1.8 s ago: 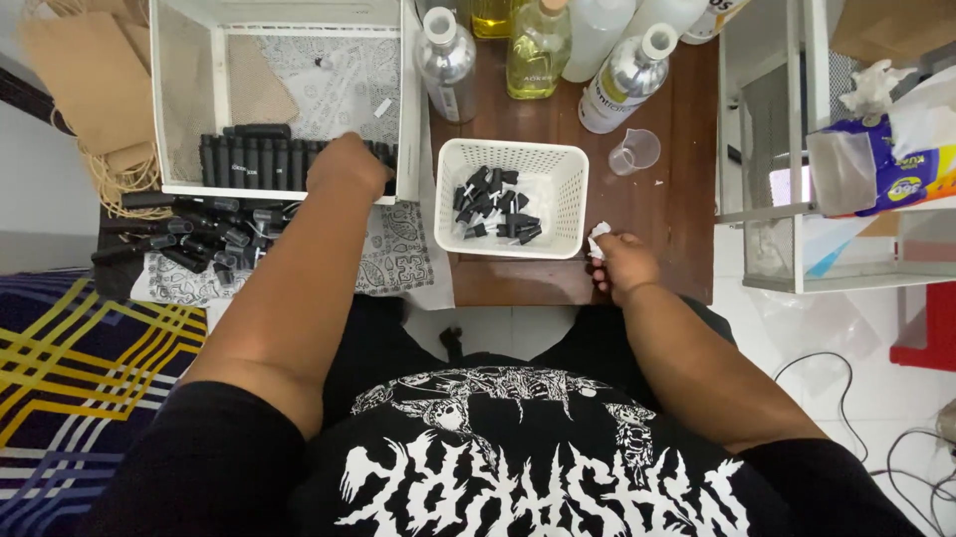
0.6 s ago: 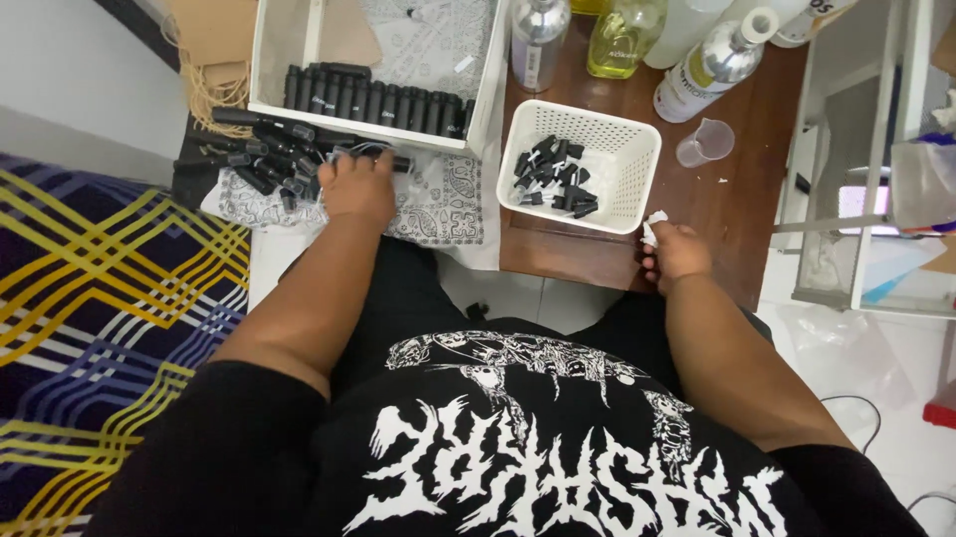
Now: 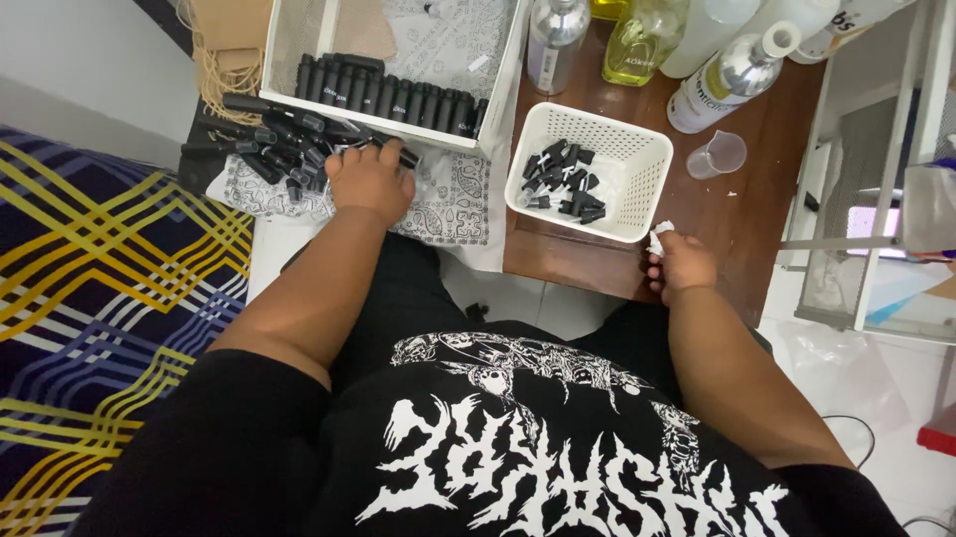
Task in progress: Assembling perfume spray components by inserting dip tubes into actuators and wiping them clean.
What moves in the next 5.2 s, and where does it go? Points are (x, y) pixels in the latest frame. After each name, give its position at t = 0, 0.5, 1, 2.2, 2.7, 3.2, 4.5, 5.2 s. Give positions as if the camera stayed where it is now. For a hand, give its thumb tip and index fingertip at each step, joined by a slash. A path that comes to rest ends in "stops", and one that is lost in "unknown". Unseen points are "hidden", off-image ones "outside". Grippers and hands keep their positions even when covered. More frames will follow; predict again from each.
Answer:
black perfume vial: (394, 152) (383, 150) (372, 159) (424, 222) (435, 209) (421, 200) (479, 345) (497, 344)
crumpled white tissue: (659, 237) (658, 238) (658, 235) (658, 254) (672, 255) (661, 256) (483, 355) (480, 396)
left hand: (409, 173)/(393, 147) (401, 163)/(376, 141) (387, 173)/(366, 167) (431, 192)/(405, 165) (437, 181)/(445, 170) (418, 182)/(426, 187) (480, 333)/(499, 305) (487, 319)/(500, 325)
right hand: (658, 234)/(661, 241) (657, 236)/(660, 242) (658, 232)/(659, 237) (658, 250)/(658, 259) (673, 252)/(670, 258) (660, 256)/(660, 257) (509, 378)/(502, 361) (486, 413)/(495, 403)

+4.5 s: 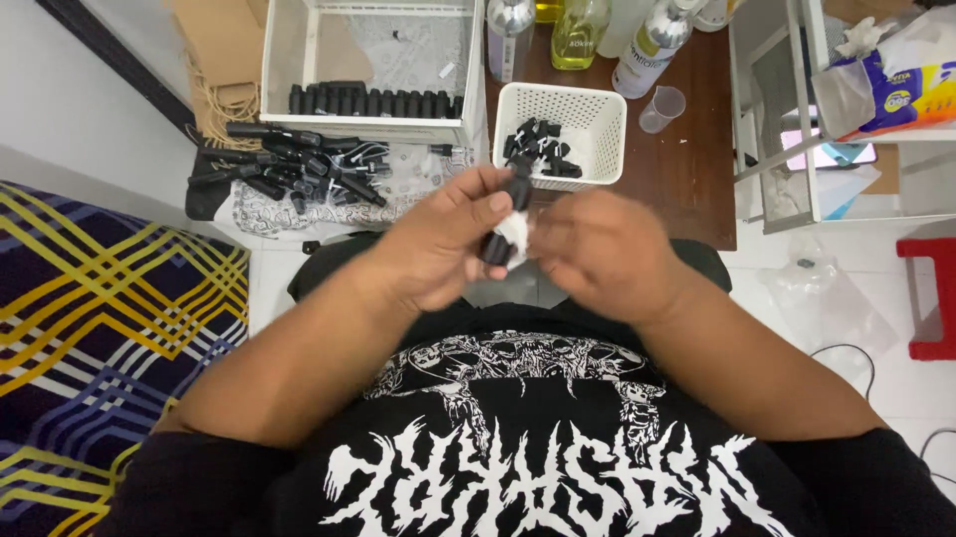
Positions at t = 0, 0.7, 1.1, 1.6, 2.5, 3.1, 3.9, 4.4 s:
black perfume vial: (508, 218) (519, 241) (524, 243) (536, 255) (523, 248) (522, 264) (508, 248) (504, 246)
crumpled white tissue: (512, 234) (515, 277) (520, 281) (550, 217) (522, 277) (532, 246) (502, 290) (507, 265)
left hand: (509, 197)/(518, 186) (507, 217)/(518, 226) (508, 222)/(520, 220) (525, 230)/(538, 228) (509, 220)/(526, 226) (510, 223)/(521, 229) (488, 214)/(509, 223) (494, 230)/(513, 223)
right hand: (538, 250)/(529, 233) (523, 290)/(529, 281) (528, 293)/(538, 289) (565, 238)/(564, 245) (539, 288)/(535, 278) (550, 254)/(548, 247) (522, 299)/(532, 301) (517, 264)/(520, 264)

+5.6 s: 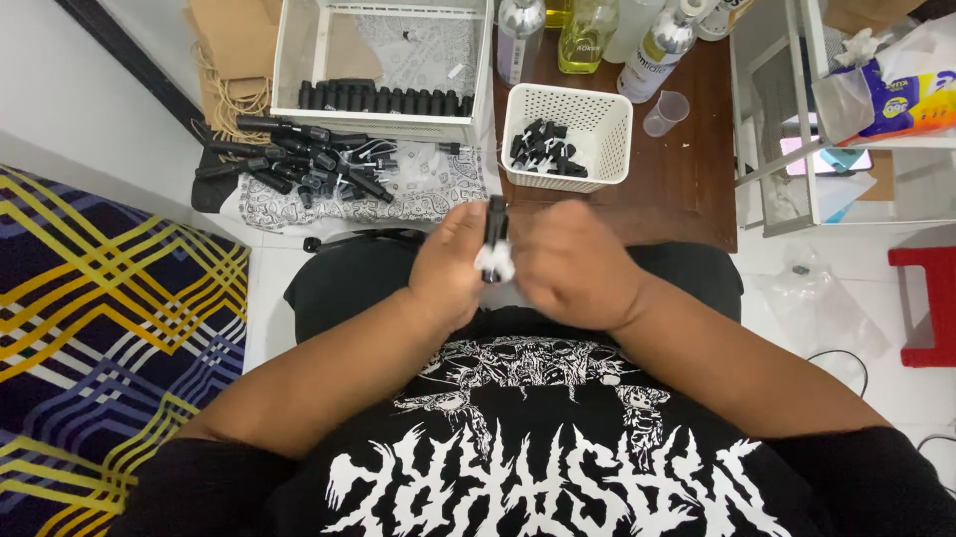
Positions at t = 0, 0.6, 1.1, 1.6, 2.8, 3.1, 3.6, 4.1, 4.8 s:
black perfume vial: (494, 236) (492, 253) (485, 240) (504, 251) (475, 123) (447, 71) (465, 94) (466, 102) (466, 102)
crumpled white tissue: (494, 261) (502, 234) (475, 284) (509, 200) (623, 195) (606, 207) (614, 213) (618, 207) (607, 219)
left hand: (474, 203)/(493, 219) (480, 218)/(491, 236) (470, 206)/(483, 215) (486, 217)/(506, 228) (478, 114)/(469, 122) (452, 71)/(446, 77) (475, 105)/(458, 113) (457, 98)/(449, 99) (448, 175)/(440, 166)
right hand: (513, 273)/(525, 272) (508, 246)/(514, 241) (489, 288)/(490, 284) (524, 224)/(521, 219) (632, 187)/(631, 192) (615, 191)/(616, 196) (617, 199)/(615, 202) (622, 199)/(623, 202) (610, 203)/(610, 209)

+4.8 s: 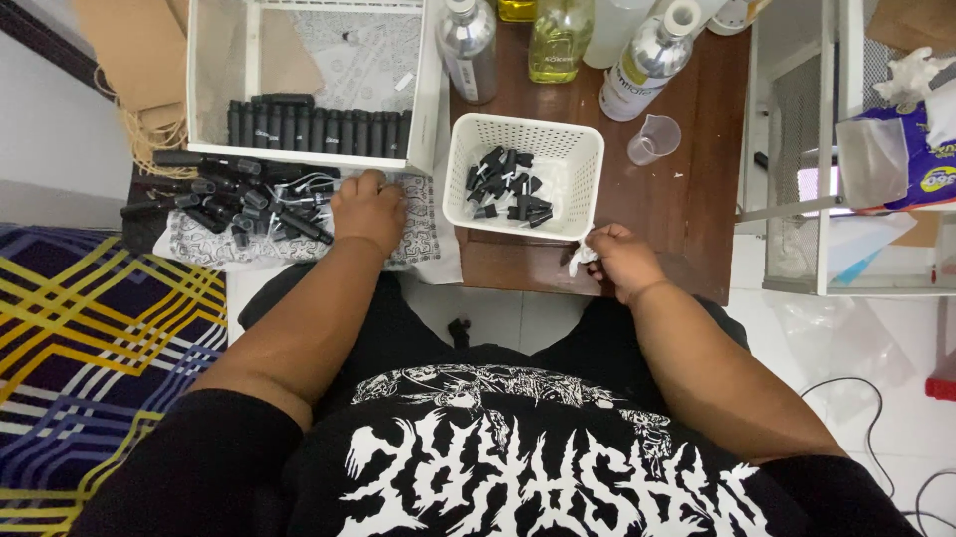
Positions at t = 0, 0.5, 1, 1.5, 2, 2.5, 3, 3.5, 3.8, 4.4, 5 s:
crumpled white tissue: (581, 255) (547, 290) (458, 355) (454, 378) (489, 340) (549, 300) (436, 357) (547, 284) (470, 339) (529, 214) (461, 278)
black spray head with dip tube: (391, 183) (421, 253) (431, 361) (439, 387) (421, 374) (402, 373) (408, 384) (412, 369) (415, 339) (403, 320) (427, 308)
left hand: (401, 204)/(394, 192) (424, 231)/(433, 231) (441, 343)/(445, 362) (446, 381)/(443, 392) (425, 367)/(424, 378) (405, 363)/(411, 379) (414, 373)/(419, 387) (409, 362)/(411, 376) (416, 334)/(429, 344) (404, 309)/(427, 298) (436, 317)/(437, 294)
right hand: (585, 238)/(586, 242) (544, 280)/(544, 280) (467, 354)/(454, 334) (450, 378)/(445, 372) (483, 335)/(484, 338) (544, 296)/(538, 303) (435, 364)/(437, 351) (548, 283)/(546, 276) (466, 328)/(459, 301) (518, 193)/(527, 194) (446, 297)/(457, 264)

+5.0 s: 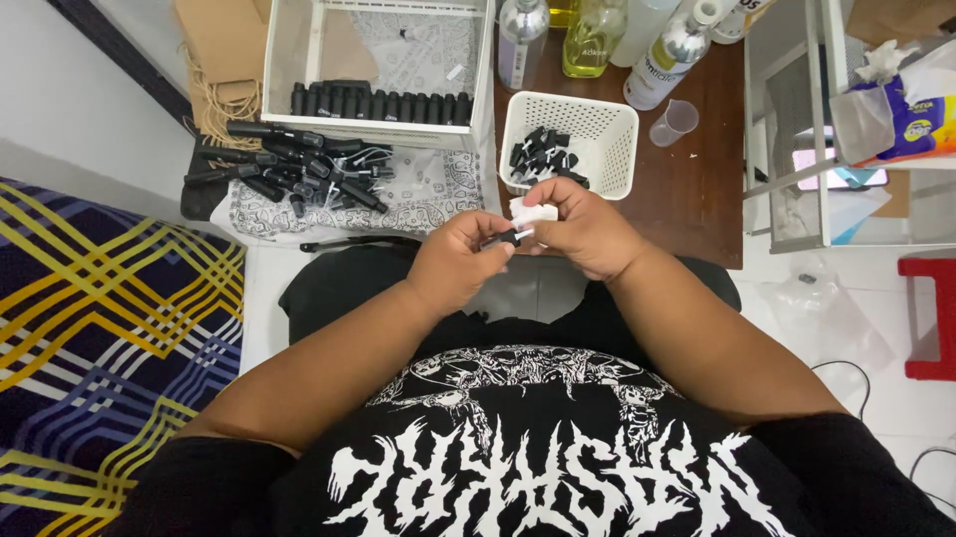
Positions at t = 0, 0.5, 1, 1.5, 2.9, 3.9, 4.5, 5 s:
crumpled white tissue: (530, 215) (525, 236) (522, 251) (525, 254) (533, 271) (531, 292) (537, 276) (545, 290)
black spray head with dip tube: (505, 237) (496, 236) (493, 241) (494, 243) (517, 250) (517, 276) (514, 274) (522, 282)
left hand: (511, 247)/(508, 230) (503, 242)/(498, 228) (503, 250)/(498, 235) (507, 250)/(502, 231) (516, 240)/(514, 239) (520, 273)/(495, 286) (515, 259)/(511, 286) (536, 270)/(514, 305)
right hand: (518, 231)/(526, 204) (543, 244)/(517, 207) (520, 241)/(514, 226) (517, 251)/(518, 240) (527, 254)/(532, 270) (515, 269)/(520, 293) (515, 289)/(545, 282) (516, 313)/(539, 292)

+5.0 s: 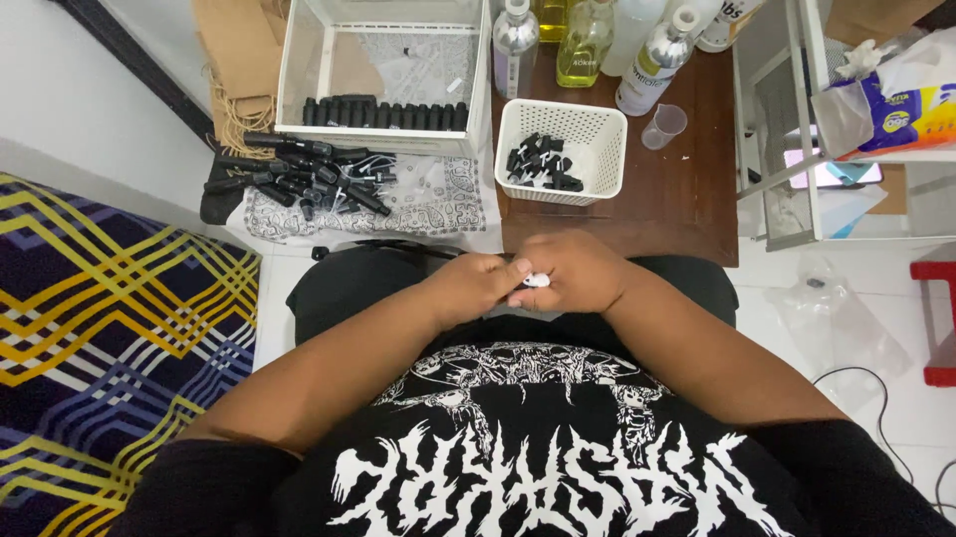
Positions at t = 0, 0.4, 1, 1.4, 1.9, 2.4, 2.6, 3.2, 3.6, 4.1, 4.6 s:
crumpled white tissue: (536, 279) (539, 280) (611, 217) (568, 267) (553, 274) (570, 249) (568, 249) (566, 250) (566, 253) (556, 270) (547, 275)
black spray head with dip tube: (514, 272) (522, 275) (591, 203) (544, 259) (536, 269) (554, 240) (551, 239) (551, 241) (549, 244) (541, 262) (528, 267)
left hand: (527, 260)/(508, 296) (525, 263)/(509, 302) (469, 219)/(478, 199) (543, 266)/(555, 244) (538, 279)/(549, 256) (534, 276)/(528, 257) (531, 279)/(524, 262) (508, 251)/(526, 237) (524, 260)/(525, 244) (521, 254)/(523, 260) (525, 260)/(528, 246)
right hand: (508, 300)/(530, 281) (515, 296)/(542, 288) (583, 217)/(577, 227) (547, 280)/(542, 283) (534, 302)/(514, 227) (531, 255)/(539, 227) (531, 254)/(535, 230) (533, 249)/(534, 229) (527, 255)/(529, 231) (516, 283)/(519, 236) (516, 301)/(517, 221)

